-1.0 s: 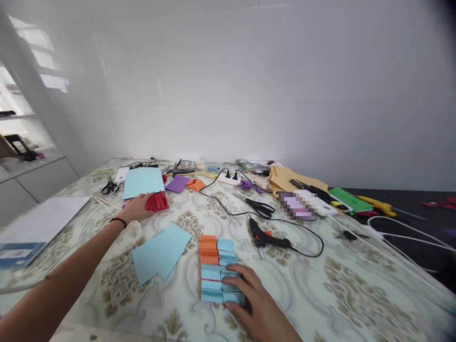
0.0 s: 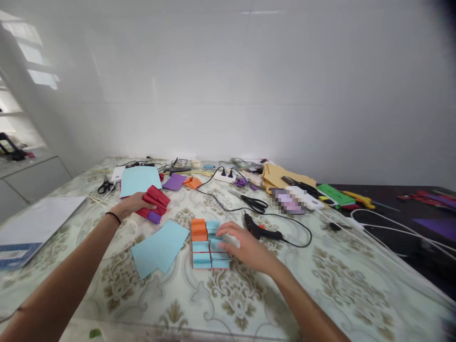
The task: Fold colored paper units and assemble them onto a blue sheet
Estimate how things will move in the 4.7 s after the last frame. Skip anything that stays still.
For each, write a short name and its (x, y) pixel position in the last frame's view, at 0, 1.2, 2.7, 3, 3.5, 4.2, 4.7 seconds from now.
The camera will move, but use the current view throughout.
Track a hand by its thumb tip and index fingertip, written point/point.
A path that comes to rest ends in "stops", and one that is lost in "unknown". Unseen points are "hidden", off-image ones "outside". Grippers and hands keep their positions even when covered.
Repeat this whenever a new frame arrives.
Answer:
red and purple folded paper assembly: (153, 205) (196, 221) (193, 223) (194, 226) (197, 221) stops
left hand: (159, 196)/(158, 193) (195, 227)/(194, 213) (194, 220)/(195, 215) (193, 223)/(195, 217) (195, 234)/(198, 214) (193, 223)/(197, 215) (196, 226)/(199, 219)
right hand: (219, 244)/(217, 240) (207, 224)/(204, 221) (207, 226)/(204, 226) (207, 225)/(206, 228) (211, 221)/(209, 222) (208, 225)/(207, 222) (213, 222)/(212, 223)

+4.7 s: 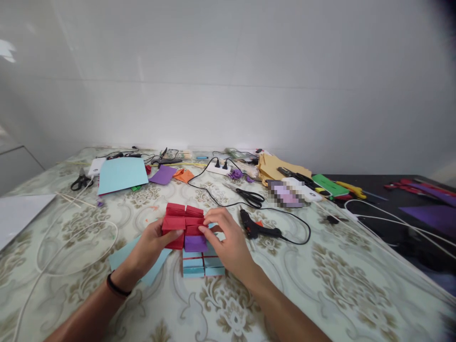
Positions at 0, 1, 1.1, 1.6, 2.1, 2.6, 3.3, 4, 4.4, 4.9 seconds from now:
red and purple folded paper assembly: (184, 227) (185, 237) (184, 237) (184, 236) (182, 237) (185, 241) (180, 235) (179, 232) (181, 237) (187, 237)
left hand: (183, 229)/(188, 219) (185, 233)/(194, 224) (185, 233)/(195, 223) (187, 236)/(196, 224) (187, 236)/(196, 221) (191, 240)/(198, 232) (188, 237)/(193, 223) (188, 237)/(195, 225) (191, 241)/(195, 227) (182, 233)/(194, 226)
right hand: (204, 224)/(203, 226) (204, 230)/(191, 232) (204, 231)/(190, 234) (203, 234)/(193, 241) (197, 236)/(195, 235) (196, 239)/(195, 241) (192, 236)/(198, 224) (191, 235)/(197, 231) (195, 229)/(197, 220) (199, 225)/(202, 219)

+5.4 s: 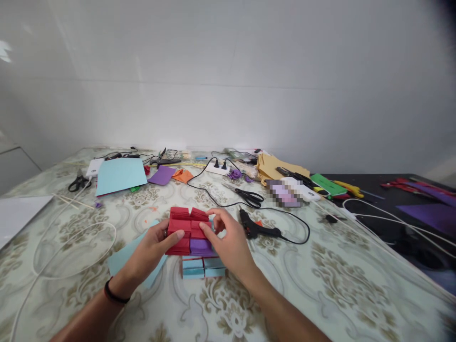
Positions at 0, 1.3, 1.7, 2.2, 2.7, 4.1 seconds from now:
red and purple folded paper assembly: (190, 232) (194, 246) (193, 243) (186, 231) (186, 230) (180, 232)
left hand: (185, 230)/(191, 223) (193, 247)/(195, 242) (193, 244)/(198, 238) (182, 227)/(186, 222) (184, 232)/(184, 222) (186, 233)/(189, 224)
right hand: (203, 223)/(205, 216) (194, 245)/(196, 247) (196, 235)/(197, 243) (201, 227)/(211, 217) (195, 230)/(194, 231) (197, 237)/(193, 235)

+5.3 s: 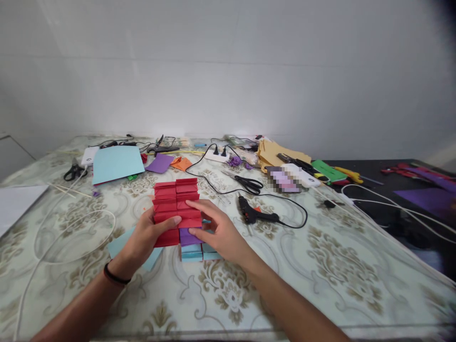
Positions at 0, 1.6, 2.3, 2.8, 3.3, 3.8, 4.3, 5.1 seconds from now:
red and purple folded paper assembly: (177, 212) (79, 221) (78, 225) (78, 225) (78, 225) (78, 225) (79, 225) hidden
blue and orange folded paper assembly: (199, 249) (194, 233) (195, 205) (195, 188) stops
large light blue paper sheet: (118, 162) (118, 162) (116, 159) (120, 161) (125, 162) (185, 281) (192, 263) (184, 256)
left hand: (182, 216)/(182, 203) (83, 216)/(68, 201) (125, 180)/(124, 173) unknown
right hand: (189, 230)/(183, 203) (191, 249)/(180, 237) (193, 201)/(187, 204) (203, 210)/(200, 209) (235, 254)/(225, 254) (209, 244)/(205, 214) (230, 236)/(232, 219) (230, 247)/(221, 236)

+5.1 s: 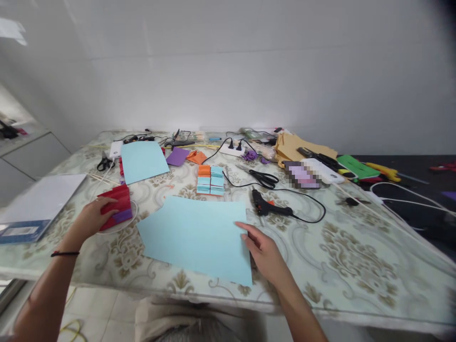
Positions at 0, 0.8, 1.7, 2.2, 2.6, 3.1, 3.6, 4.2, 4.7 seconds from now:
red and purple folded paper assembly: hidden (165, 223) (151, 223) (156, 214) (154, 201) (179, 235) (137, 216) stops
large light blue paper sheet: (200, 237) (212, 237) (213, 242) (214, 243) (212, 242) (213, 241) (219, 237) (176, 184) (203, 201)
right hand: (242, 232)/(234, 223) (240, 233)/(234, 221) (255, 242)/(247, 228) (254, 241)/(248, 228) (254, 240)/(246, 227) (251, 238)/(245, 225) (259, 227)/(246, 217) (254, 179)/(246, 172) (225, 202)/(222, 201)

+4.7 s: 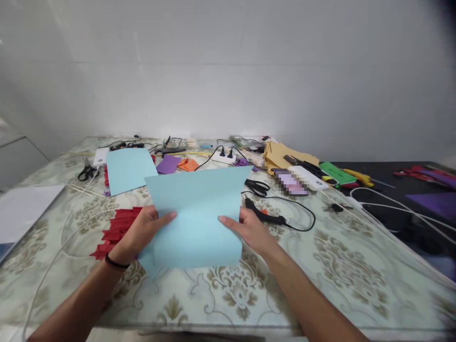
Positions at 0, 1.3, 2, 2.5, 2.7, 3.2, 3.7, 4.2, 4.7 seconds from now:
large light blue paper sheet: (197, 218) (202, 213) (208, 241) (210, 245) (210, 245) (212, 242) (206, 234) (207, 229) (200, 210)
left hand: (178, 214)/(179, 212) (175, 213)/(170, 203) (180, 222)/(180, 202) (181, 219)/(184, 209) (181, 219)/(184, 209) (180, 218)/(182, 210) (175, 211)/(176, 207) (174, 210)/(172, 203) (163, 202)/(158, 194)
right hand: (221, 216)/(217, 214) (237, 212)/(229, 213) (219, 217)/(214, 217) (214, 224)/(218, 218) (216, 222)/(218, 216) (224, 227)/(218, 217) (216, 227)/(218, 214) (226, 224)/(222, 219) (232, 229)/(229, 197)

